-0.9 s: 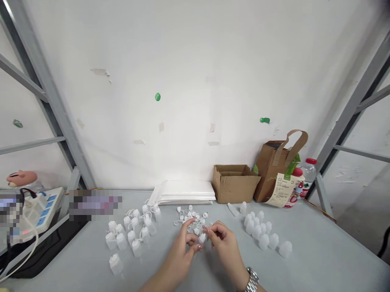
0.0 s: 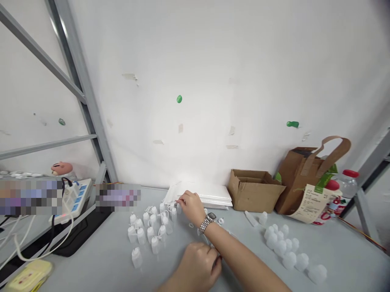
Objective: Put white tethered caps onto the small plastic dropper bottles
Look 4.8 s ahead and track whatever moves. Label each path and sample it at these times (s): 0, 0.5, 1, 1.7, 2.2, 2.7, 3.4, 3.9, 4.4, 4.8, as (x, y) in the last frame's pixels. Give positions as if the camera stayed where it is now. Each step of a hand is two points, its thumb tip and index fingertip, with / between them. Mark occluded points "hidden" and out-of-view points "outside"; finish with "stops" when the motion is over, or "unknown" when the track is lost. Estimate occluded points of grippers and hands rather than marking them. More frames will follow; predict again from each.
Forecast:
small translucent dropper bottle: (251, 219) hidden hidden (235, 218) (209, 238) (215, 234) (215, 239) stops
left hand: (217, 258)/(216, 264) (202, 237)/(206, 230) (212, 247)/(212, 239) (195, 234)/(200, 236) (203, 227)/(205, 226) (211, 227)/(211, 223) (208, 230)/(213, 229) (209, 233)/(216, 229) stops
right hand: (179, 198)/(177, 203) (232, 206)/(229, 209) (253, 222)/(248, 224) (238, 222)/(236, 218) (212, 246)/(210, 236) (215, 240)/(213, 233) (216, 241)/(214, 238) (215, 243)/(214, 241) (213, 241)/(209, 245) (216, 243)/(212, 251)

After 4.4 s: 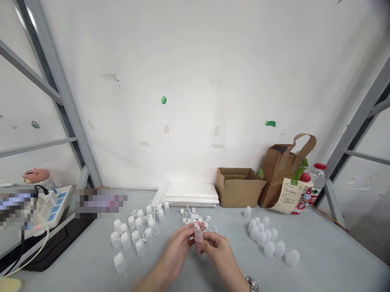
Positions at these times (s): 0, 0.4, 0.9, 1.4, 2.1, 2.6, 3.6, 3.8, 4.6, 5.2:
right hand: (196, 238)/(194, 242) (199, 239)/(196, 248) (201, 239)/(196, 244) (203, 242)/(199, 251) (199, 241)/(194, 250) (200, 240)/(193, 246) (196, 238)/(197, 243) (197, 240)/(196, 243) (198, 246)/(197, 247) (193, 242)/(191, 243)

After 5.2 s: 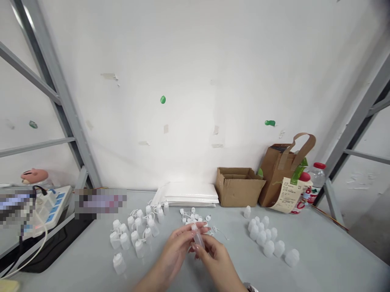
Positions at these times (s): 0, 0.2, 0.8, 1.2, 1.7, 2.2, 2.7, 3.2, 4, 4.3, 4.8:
small translucent dropper bottle: (197, 237) (198, 236) (198, 238) (198, 237) (197, 236) (195, 236) (199, 231) (186, 229) (187, 229) (188, 230) (190, 233)
left hand: (195, 230)/(204, 224) (192, 230)/(203, 224) (192, 229)/(202, 226) (192, 228)/(201, 223) (194, 228)/(201, 225) (191, 221)/(199, 223) (195, 225)/(200, 222) (187, 219)/(190, 218) (192, 222)/(191, 222) (193, 223)/(192, 224) (201, 234)/(199, 231)
right hand: (193, 242)/(191, 243) (194, 242)/(194, 242) (202, 239)/(193, 248) (202, 237)/(195, 248) (201, 238)/(196, 250) (197, 241)/(193, 249) (200, 235)/(194, 243) (204, 228)/(201, 227) (211, 215)/(213, 223) (214, 213)/(218, 225) (210, 218)/(214, 228)

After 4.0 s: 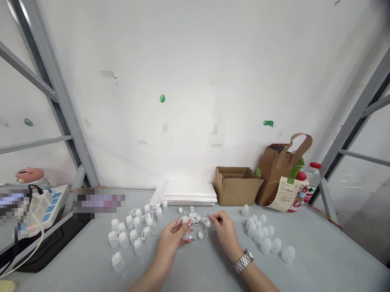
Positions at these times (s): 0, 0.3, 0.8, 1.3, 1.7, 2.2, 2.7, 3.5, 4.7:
small translucent dropper bottle: (186, 227) (187, 229) (189, 231) (193, 236) (192, 235) (191, 232) (194, 235) (195, 236) (197, 236)
white tethered cap: (208, 221) (209, 221) (205, 223) (205, 231) (204, 227) (207, 219) (200, 230) (201, 234) (201, 233)
left hand: (192, 220)/(190, 221) (192, 222)/(191, 223) (200, 233)/(198, 229) (198, 239)/(201, 228) (200, 237)/(201, 229) (197, 234)/(197, 228) (198, 237)/(201, 232) stops
right hand: (210, 214)/(212, 222) (213, 211)/(217, 223) (209, 216)/(213, 227) (206, 226)/(206, 235) (205, 223)/(207, 226) (208, 222)/(205, 214) (202, 229)/(201, 229) (204, 235)/(200, 237) (205, 234)/(205, 239)

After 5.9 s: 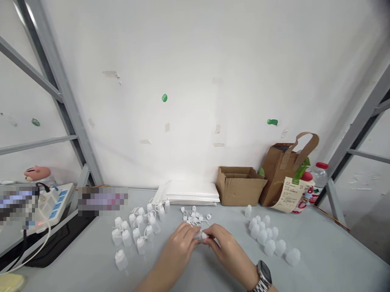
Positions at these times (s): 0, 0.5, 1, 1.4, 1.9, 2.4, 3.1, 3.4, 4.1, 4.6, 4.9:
left hand: (197, 236)/(204, 230) (196, 234)/(202, 228) (196, 235)/(203, 229) (197, 237)/(203, 231) (192, 239)/(197, 211) (190, 236)/(199, 212) (198, 239)/(202, 224) (201, 243)/(204, 228) (204, 245)/(207, 231) stops
right hand: (206, 236)/(204, 239) (206, 236)/(203, 232) (206, 238)/(204, 237) (205, 235)/(205, 242) (206, 237)/(206, 242) (204, 236)/(203, 237) (218, 216)/(214, 216) (219, 217)/(215, 217) (215, 221)/(211, 225) (216, 222)/(211, 224) (215, 223)/(212, 228)

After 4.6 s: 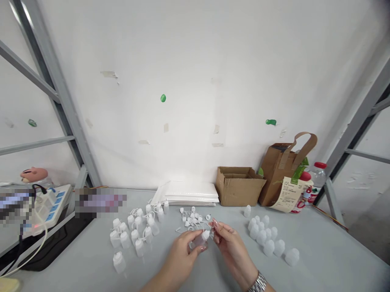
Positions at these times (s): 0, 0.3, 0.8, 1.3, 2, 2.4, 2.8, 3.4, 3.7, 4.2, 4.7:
small translucent dropper bottle: (200, 239) (201, 240) (204, 241) (203, 241) (205, 216) (169, 215) stops
small translucent dropper bottle: (247, 211) (247, 211) (247, 211) (247, 211) (247, 211) (247, 211) (247, 211) (231, 220) (221, 226) (204, 236) (195, 230)
white tethered cap: (206, 234) (206, 235) (208, 237) (207, 236) (207, 210) (170, 210) stops
left hand: (203, 246)/(205, 232) (204, 247)/(205, 233) (209, 250)/(210, 241) (207, 250)/(210, 241) (204, 245)/(206, 232) (212, 269)/(207, 272) (209, 265)/(209, 266) (187, 228)/(188, 230) (195, 239)/(196, 233) (201, 235)/(205, 228) (199, 234)/(200, 225)
right hand: (215, 223)/(210, 225) (214, 224)/(211, 229) (214, 224)/(213, 235) (213, 225)/(213, 239) (209, 204)/(207, 209) (168, 204)/(166, 210) (172, 207)/(168, 205) (246, 208)/(248, 208) (241, 203)/(240, 205) (206, 240)/(202, 236) (217, 226)/(217, 226)

